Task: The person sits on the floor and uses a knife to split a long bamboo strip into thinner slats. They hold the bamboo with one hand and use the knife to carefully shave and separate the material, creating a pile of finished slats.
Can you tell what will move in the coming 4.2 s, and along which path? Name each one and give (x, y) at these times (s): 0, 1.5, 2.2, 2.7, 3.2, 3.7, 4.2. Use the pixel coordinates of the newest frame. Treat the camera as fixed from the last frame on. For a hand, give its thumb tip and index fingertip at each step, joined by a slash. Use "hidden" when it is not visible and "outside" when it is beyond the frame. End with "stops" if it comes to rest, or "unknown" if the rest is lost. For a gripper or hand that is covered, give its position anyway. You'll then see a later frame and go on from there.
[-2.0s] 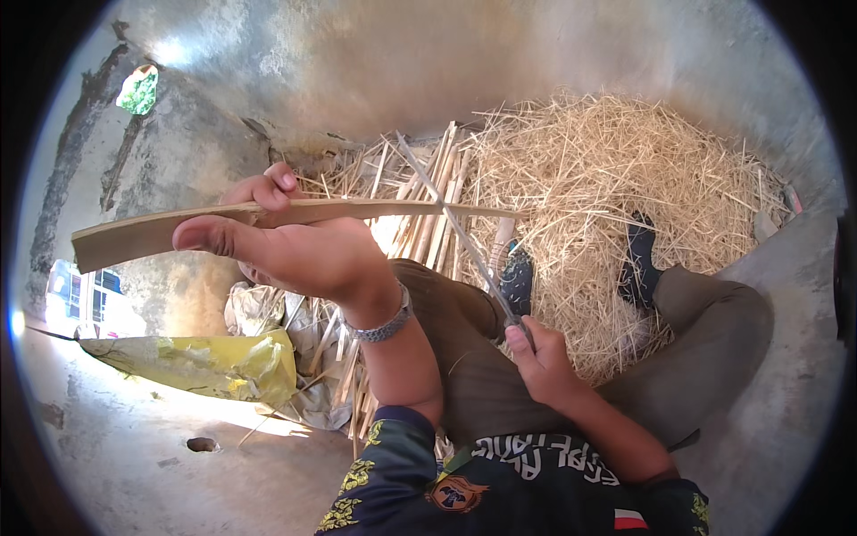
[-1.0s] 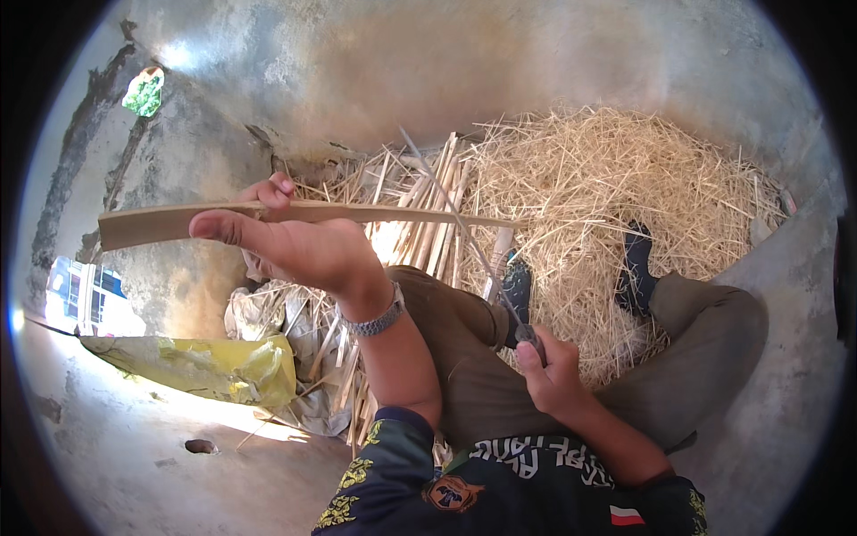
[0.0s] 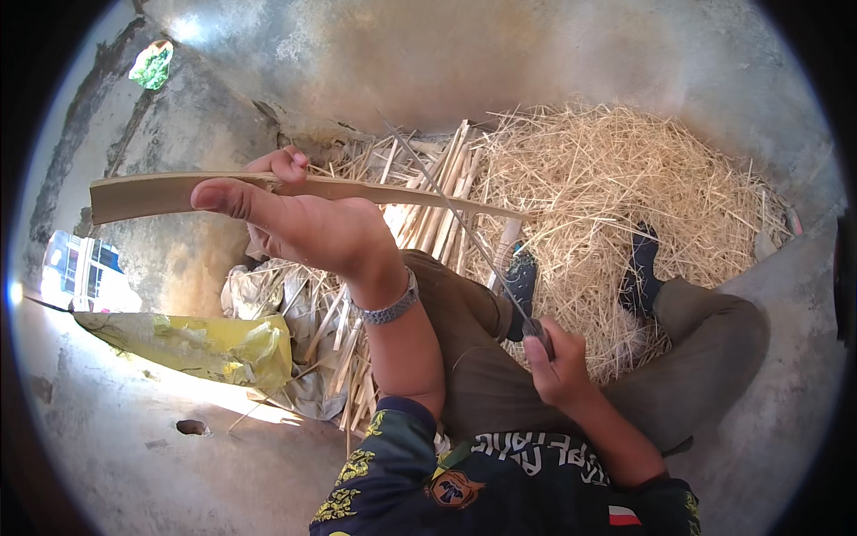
long knife: (466, 228) (486, 240) (490, 229) (482, 236) (484, 233) (481, 232) (490, 226)
left hand: (195, 206)/(210, 175) (189, 208)/(227, 175) (195, 203)/(238, 168) (196, 210)/(278, 167) (188, 213)/(257, 167) (193, 209)/(258, 161) (191, 198)/(270, 163)
right hand: (524, 334)/(536, 347) (523, 321)/(532, 340) (527, 328)/(537, 343) (525, 321)/(536, 338) (529, 321)/(542, 331) (526, 329)/(535, 342) (525, 332)/(535, 349)

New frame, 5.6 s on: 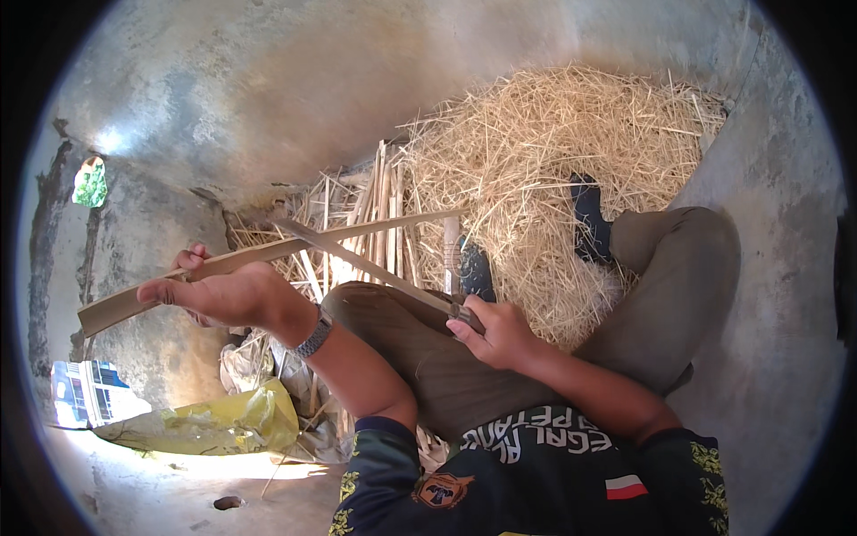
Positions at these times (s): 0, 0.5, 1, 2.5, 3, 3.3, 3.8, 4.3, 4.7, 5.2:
long bamboo strip: (270, 251) (267, 248) (272, 245) (259, 260) stops
long knife: (368, 267) (406, 261) (413, 267) (441, 250) (443, 252) (422, 262) (424, 267) (426, 242) (424, 254) (436, 260)
left hand: (142, 303)/(157, 274) (146, 298)/(182, 250) (144, 300)/(162, 258) (152, 328)/(165, 276) (149, 341)/(190, 298) (146, 336)/(157, 286) (146, 335)/(160, 288) (144, 327)/(164, 276) (147, 325)/(157, 285) (144, 327)/(159, 285)
right hand: (452, 324)/(469, 319) (456, 313)/(466, 318) (454, 314)/(469, 320) (474, 288)/(491, 312) (476, 296)/(489, 318) (461, 305)/(477, 317) (457, 307)/(471, 316) (463, 299)/(477, 308) stops

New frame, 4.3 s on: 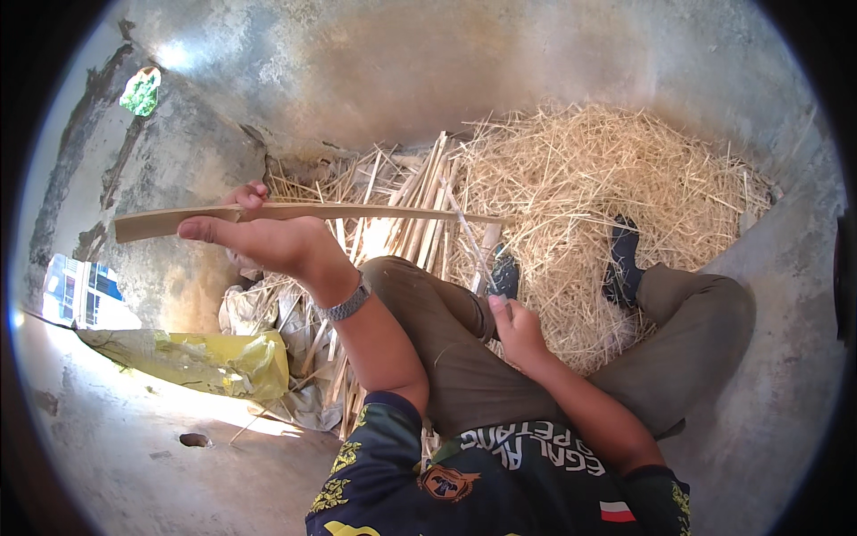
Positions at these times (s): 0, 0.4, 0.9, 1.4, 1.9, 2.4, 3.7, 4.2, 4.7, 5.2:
long knife: (471, 240) (466, 251) (475, 260) (491, 246) (496, 247) (455, 238) (465, 247) (449, 244) (462, 244) (441, 252)
left hand: (179, 243)/(209, 198) (181, 242)/(198, 206) (177, 243)/(199, 207) (179, 232)/(209, 195) (182, 222)/(220, 183) (185, 224)/(231, 195) (182, 226)/(256, 169) (184, 222)/(239, 181) (180, 228)/(247, 194) (177, 255)/(238, 218)
right hand: (493, 303)/(502, 316) (493, 302)/(500, 318) (498, 303)/(504, 314) (509, 297)/(510, 317) (514, 292)/(513, 319) (493, 305)/(497, 319) (493, 314)/(500, 334) (492, 319)/(499, 336) (498, 313)/(506, 330) (493, 324)/(503, 340)

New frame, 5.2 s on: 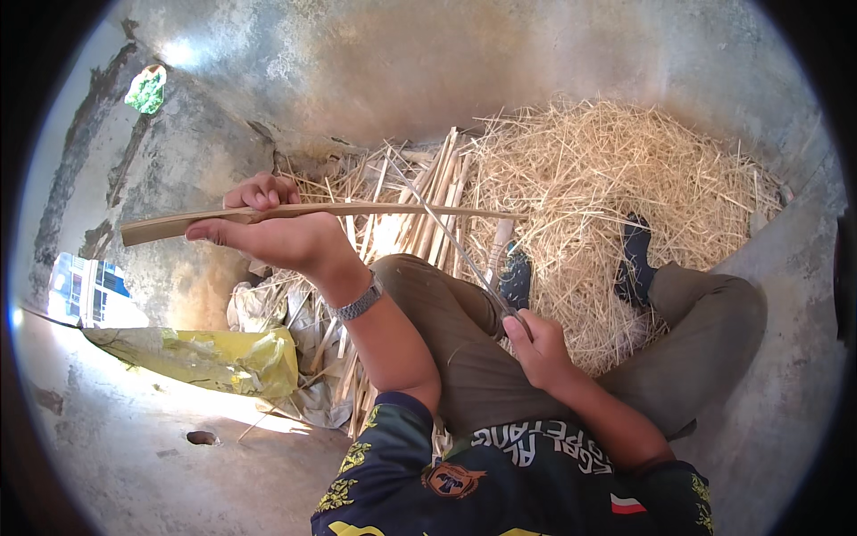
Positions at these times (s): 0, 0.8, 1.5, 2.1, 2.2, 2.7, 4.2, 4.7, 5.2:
long knife: (458, 248) (458, 244) (458, 245) (470, 235) (476, 220) (464, 227) (451, 248) (453, 230) (446, 236)
left hand: (185, 250)/(249, 211) (187, 251)/(248, 211) (187, 245)/(251, 208) (187, 241)/(248, 206) (187, 237)/(248, 203) (192, 222)/(256, 200) (192, 233)/(255, 200) (192, 234)/(257, 201) (194, 230)/(264, 200)

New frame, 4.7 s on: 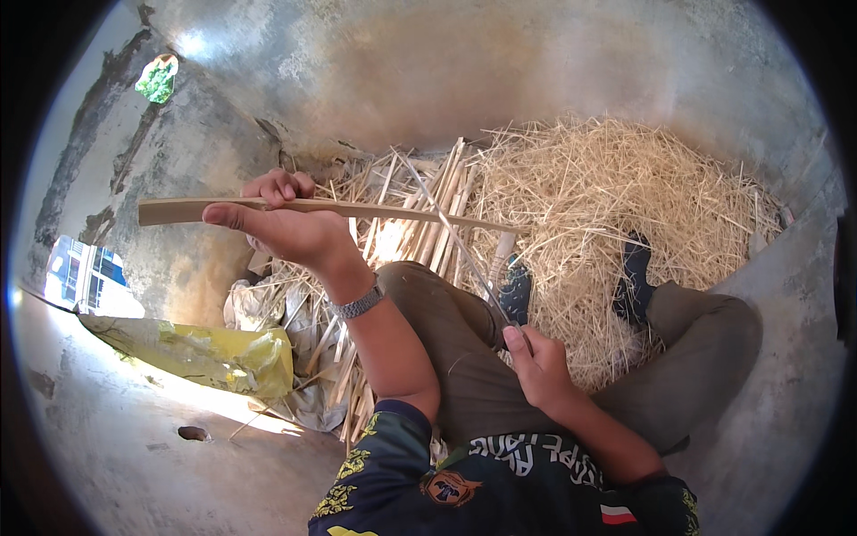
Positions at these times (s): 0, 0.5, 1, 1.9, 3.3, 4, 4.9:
long knife: (459, 241) (452, 247) (461, 248) (485, 223) (508, 222) (471, 240) (488, 235)
left hand: (200, 229)/(268, 200) (202, 225)/(275, 200) (203, 223)/(272, 198) (204, 219)/(265, 183) (206, 209)/(281, 181) (211, 208)/(284, 186) (220, 204)/(287, 184)
right hand: (510, 334)/(517, 355) (509, 342)/(519, 359) (510, 342)/(519, 358) (519, 331)/(524, 353) (534, 324)/(529, 350) (524, 323)/(534, 347) (530, 327)/(532, 342)

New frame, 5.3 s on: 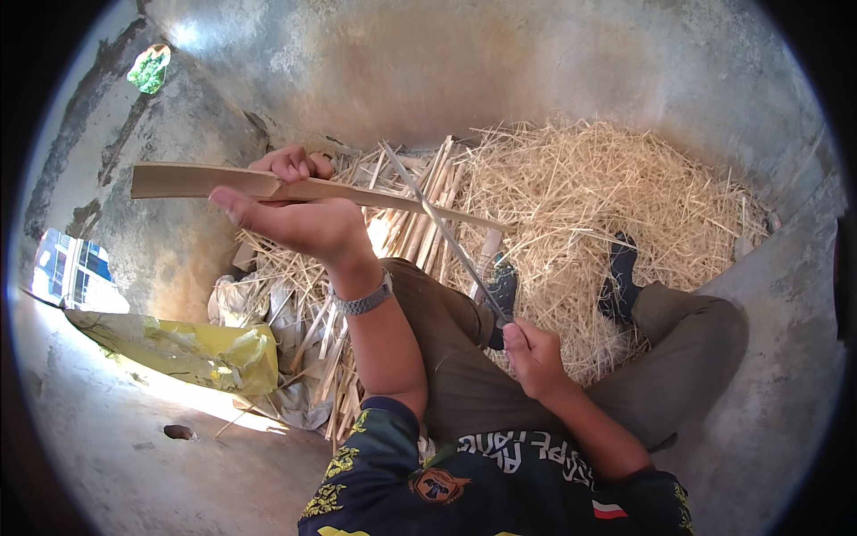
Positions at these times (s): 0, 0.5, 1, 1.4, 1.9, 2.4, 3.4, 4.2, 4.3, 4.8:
long knife: (449, 237) (464, 235) (453, 230) (493, 221) (454, 226) (489, 226) (472, 247) (477, 245) (462, 243) (463, 255)
left hand: (210, 203)/(278, 174) (207, 197)/(275, 175) (210, 195)/(280, 172) (234, 157)/(286, 170) (229, 165)/(284, 174) (220, 170)/(277, 177) (218, 183)/(292, 182) (208, 191)/(287, 189) (206, 191)/(282, 191) (199, 197)/(274, 194)

